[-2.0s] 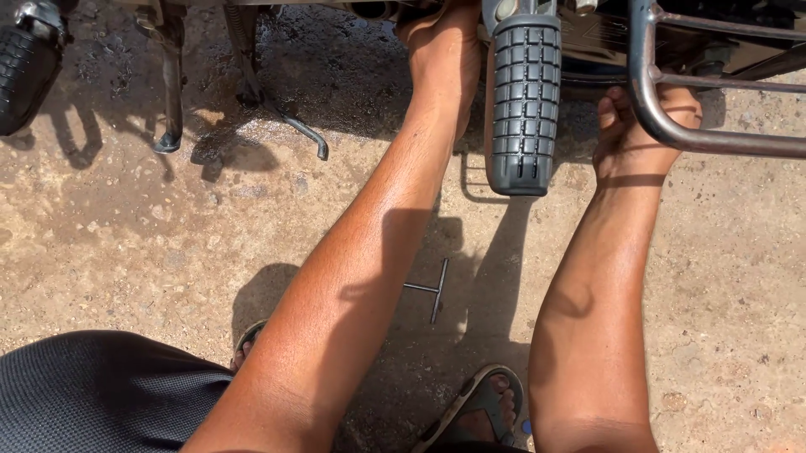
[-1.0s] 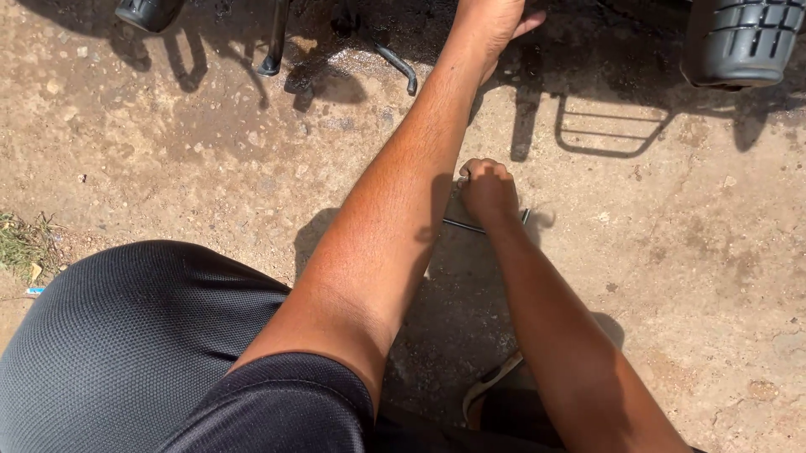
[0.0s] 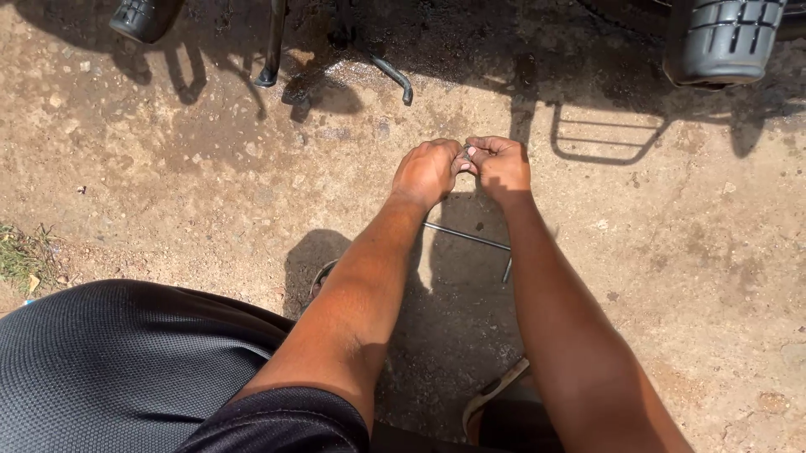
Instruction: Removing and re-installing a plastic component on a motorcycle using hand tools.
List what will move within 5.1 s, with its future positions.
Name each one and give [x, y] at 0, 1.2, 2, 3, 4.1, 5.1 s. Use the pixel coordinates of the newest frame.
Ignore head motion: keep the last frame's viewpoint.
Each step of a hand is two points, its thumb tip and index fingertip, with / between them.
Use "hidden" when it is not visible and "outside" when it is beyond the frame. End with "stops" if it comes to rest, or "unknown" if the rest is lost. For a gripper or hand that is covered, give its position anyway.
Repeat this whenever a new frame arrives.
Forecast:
small dark bolt: [465, 154] [474, 99] hidden hidden hidden hidden
left hand: [464, 161]/[454, 160] [478, 103]/[471, 108] [466, 33]/[472, 20] outside outside outside
right hand: [470, 149]/[467, 144] [480, 95]/[472, 95] [484, 33]/[492, 37] outside outside outside

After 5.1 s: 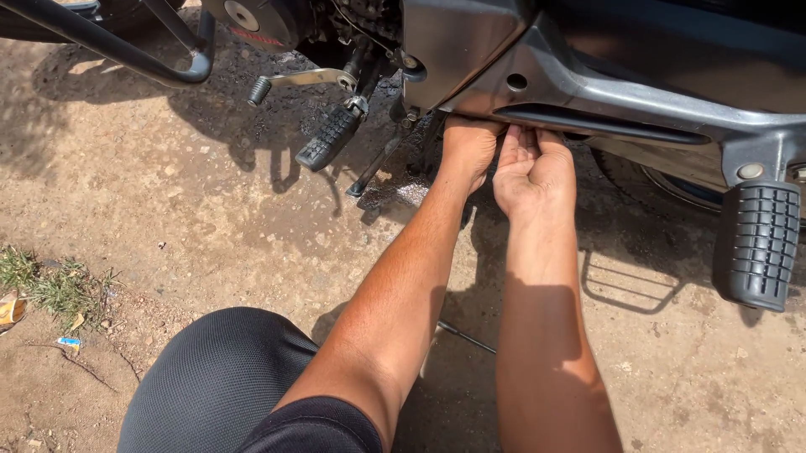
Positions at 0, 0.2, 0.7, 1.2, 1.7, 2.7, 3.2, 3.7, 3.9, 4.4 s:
left hand: [509, 111]/[509, 104] [510, 110]/[508, 102] [506, 114]/[504, 114] [504, 123]/[503, 126] [508, 120]/[503, 114] [510, 111]/[507, 104] [510, 110]/[510, 102] [505, 104]/[508, 98] [505, 106]/[507, 98] [519, 106]/[518, 100]
right hand: [544, 119]/[536, 114] [539, 117]/[536, 111] [528, 126]/[531, 122] [530, 125]/[535, 122] [523, 118]/[530, 116] [531, 113]/[522, 109] [538, 105]/[529, 96] [531, 101]/[520, 89] [533, 100]/[522, 91] [542, 98]/[535, 94]

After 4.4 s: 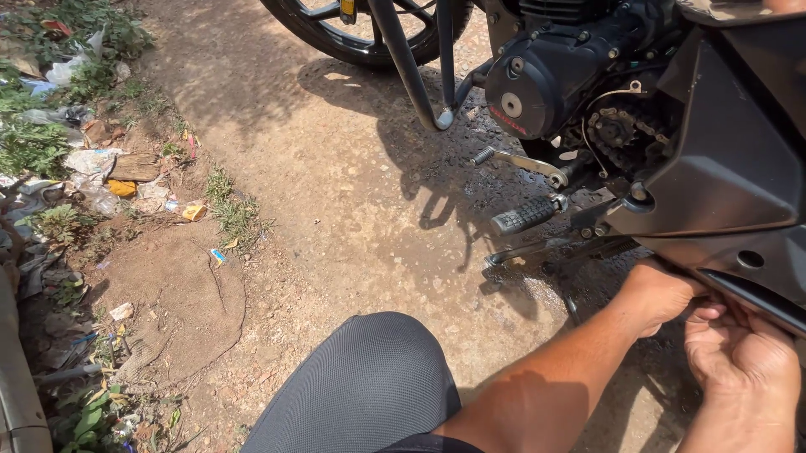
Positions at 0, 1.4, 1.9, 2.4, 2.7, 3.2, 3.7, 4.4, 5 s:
small dark bolt: hidden hidden hidden hidden hidden hidden hidden [739, 372] [759, 395]
left hand: [716, 281]/[715, 274] [696, 269]/[692, 263] [653, 259]/[654, 267] [721, 297]/[745, 314] [683, 308]/[702, 313] [669, 317]/[691, 329] [714, 329]/[719, 331] [727, 336]/[729, 337] [733, 332]/[752, 348]
right hand: [750, 287]/[742, 280] [718, 285]/[726, 286] [690, 281]/[699, 276] [715, 314]/[716, 308] [737, 345]/[734, 338] [759, 382]/[777, 379] [750, 374]/[760, 367] [736, 382]/[735, 380] [755, 405]/[752, 399]

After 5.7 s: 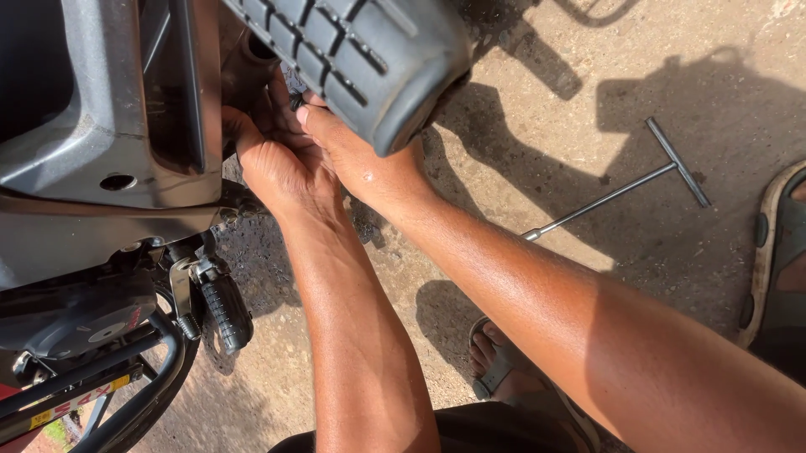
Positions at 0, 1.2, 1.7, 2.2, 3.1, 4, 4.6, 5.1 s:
left hand: [220, 109]/[244, 73] [225, 122]/[233, 114] [240, 122]/[242, 123] [239, 131]/[243, 125] [255, 127]/[250, 123] [251, 129]/[256, 130] [237, 143]/[234, 135] [235, 124]/[231, 121]
right hand: [309, 114]/[313, 109] [222, 110]/[228, 106] [223, 106]/[227, 101] [220, 132]/[217, 107] [241, 130]/[237, 114] [269, 50]/[275, 43] [269, 61]/[276, 57] [272, 165]/[278, 147]

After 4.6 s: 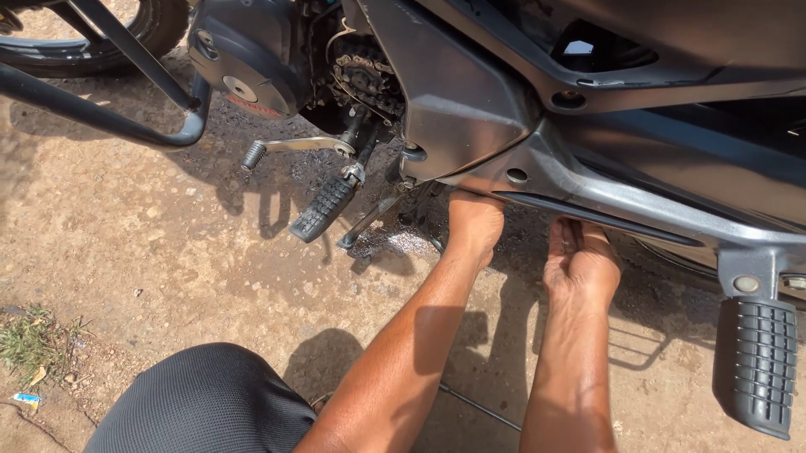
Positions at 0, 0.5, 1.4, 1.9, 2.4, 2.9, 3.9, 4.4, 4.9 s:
left hand: [511, 186]/[509, 177] [523, 180]/[523, 176] [522, 180]/[522, 179] [527, 178]/[533, 182] [527, 181]/[527, 180] [524, 179]/[531, 179] [530, 189]/[535, 191] stops
right hand: [591, 211]/[584, 207] [519, 224]/[526, 221] [516, 224]/[520, 208] [512, 237]/[514, 223] [524, 224]/[527, 220] [521, 223]/[526, 210] [532, 221]/[534, 219] [541, 207]/[549, 199] [555, 197]/[562, 193]

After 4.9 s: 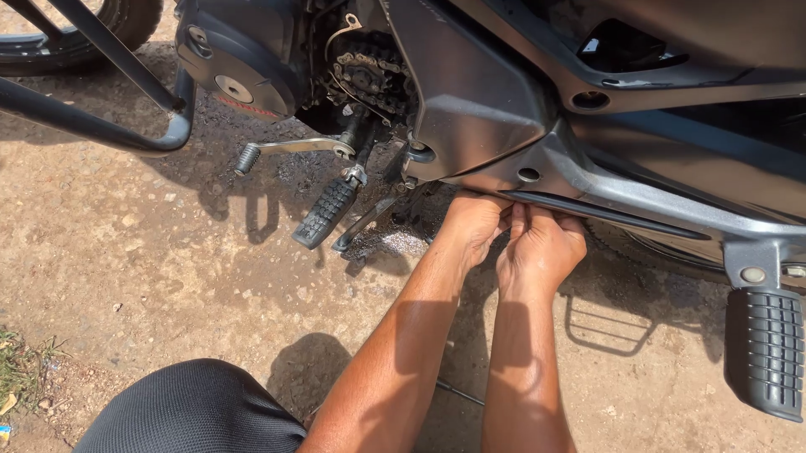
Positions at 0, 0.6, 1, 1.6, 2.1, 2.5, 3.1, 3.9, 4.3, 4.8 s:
metal T-handle socket wrench: [470, 398] [470, 398] [470, 398] [470, 398] [470, 398] [470, 398] [470, 398] [510, 376] [549, 297] [580, 288]
left hand: [517, 186]/[521, 183] [517, 183]/[523, 181] [517, 184]/[523, 183] [516, 187]/[522, 195] [514, 189]/[523, 191] [513, 186]/[523, 188] [514, 193]/[524, 199] [545, 206]/[556, 202] [536, 218]/[539, 215] [542, 209]/[548, 204]
right hand: [539, 192]/[546, 187] [529, 192]/[531, 190] [534, 189]/[528, 199] [544, 190]/[537, 201] [546, 190]/[537, 199] [550, 190]/[536, 193] [535, 213]/[525, 217] [517, 405]/[520, 401] [510, 343]/[513, 319] [533, 317]/[535, 293]

